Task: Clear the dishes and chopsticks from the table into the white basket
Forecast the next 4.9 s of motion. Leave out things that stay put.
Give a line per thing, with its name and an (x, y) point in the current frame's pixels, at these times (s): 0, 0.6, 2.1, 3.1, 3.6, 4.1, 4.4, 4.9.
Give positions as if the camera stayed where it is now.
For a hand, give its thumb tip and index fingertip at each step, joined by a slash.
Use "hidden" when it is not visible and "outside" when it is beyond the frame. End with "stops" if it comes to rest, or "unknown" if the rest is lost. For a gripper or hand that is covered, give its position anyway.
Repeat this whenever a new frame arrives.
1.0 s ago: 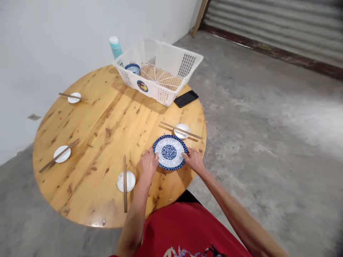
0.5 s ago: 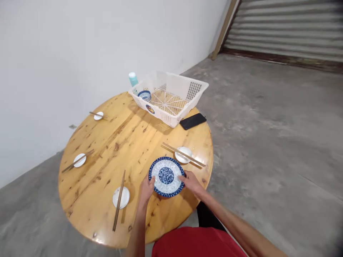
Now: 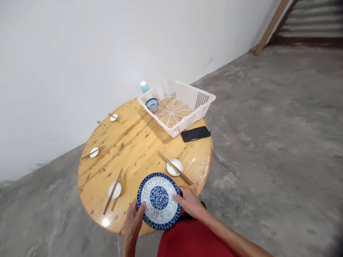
blue and white patterned plate: (159, 200) (155, 154) (177, 118) (180, 119) stops
wooden chopsticks: (175, 168) (175, 168) (175, 168) (175, 168) (175, 168) (177, 168) (171, 168) (156, 194)
right hand: (174, 195)/(177, 197) (167, 147)/(170, 151) (183, 113)/(182, 110) unknown

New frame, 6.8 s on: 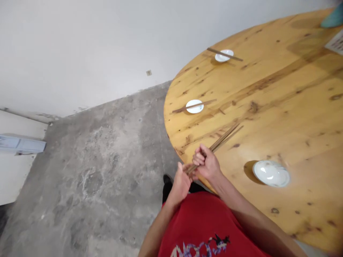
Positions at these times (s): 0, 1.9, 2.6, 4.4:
wooden chopsticks: (213, 148) (197, 101) (202, 74) (181, 107)
small white saucer: (224, 56) (224, 56) (224, 56) (230, 51)
left hand: (179, 161)/(191, 168) (178, 100)/(185, 103) (214, 48)/(218, 47) (223, 48)/(224, 51)
right hand: (197, 144)/(197, 152) (191, 95)/(185, 102) (199, 69)/(198, 79) (183, 96)/(174, 104)

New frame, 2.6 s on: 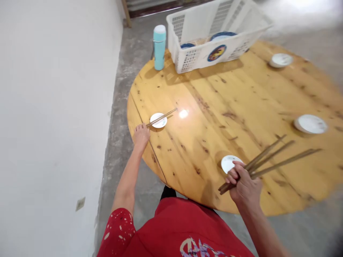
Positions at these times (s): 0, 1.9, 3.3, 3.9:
wooden chopsticks: (263, 166) outside (322, 199) outside
small white saucer: (158, 120) (159, 118) (223, 158) (276, 147)
left hand: (147, 129)/(145, 125) (157, 123)/(161, 123) (223, 158)/(223, 159) (287, 150)/(279, 149)
right hand: (233, 163)/(235, 165) (290, 201)/(297, 220) (304, 196)/(296, 207) outside

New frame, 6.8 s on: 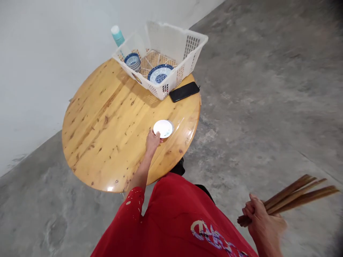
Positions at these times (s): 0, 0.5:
wooden chopsticks: (287, 200) (278, 157)
right hand: (244, 191)/(256, 205) (243, 155)/(254, 165)

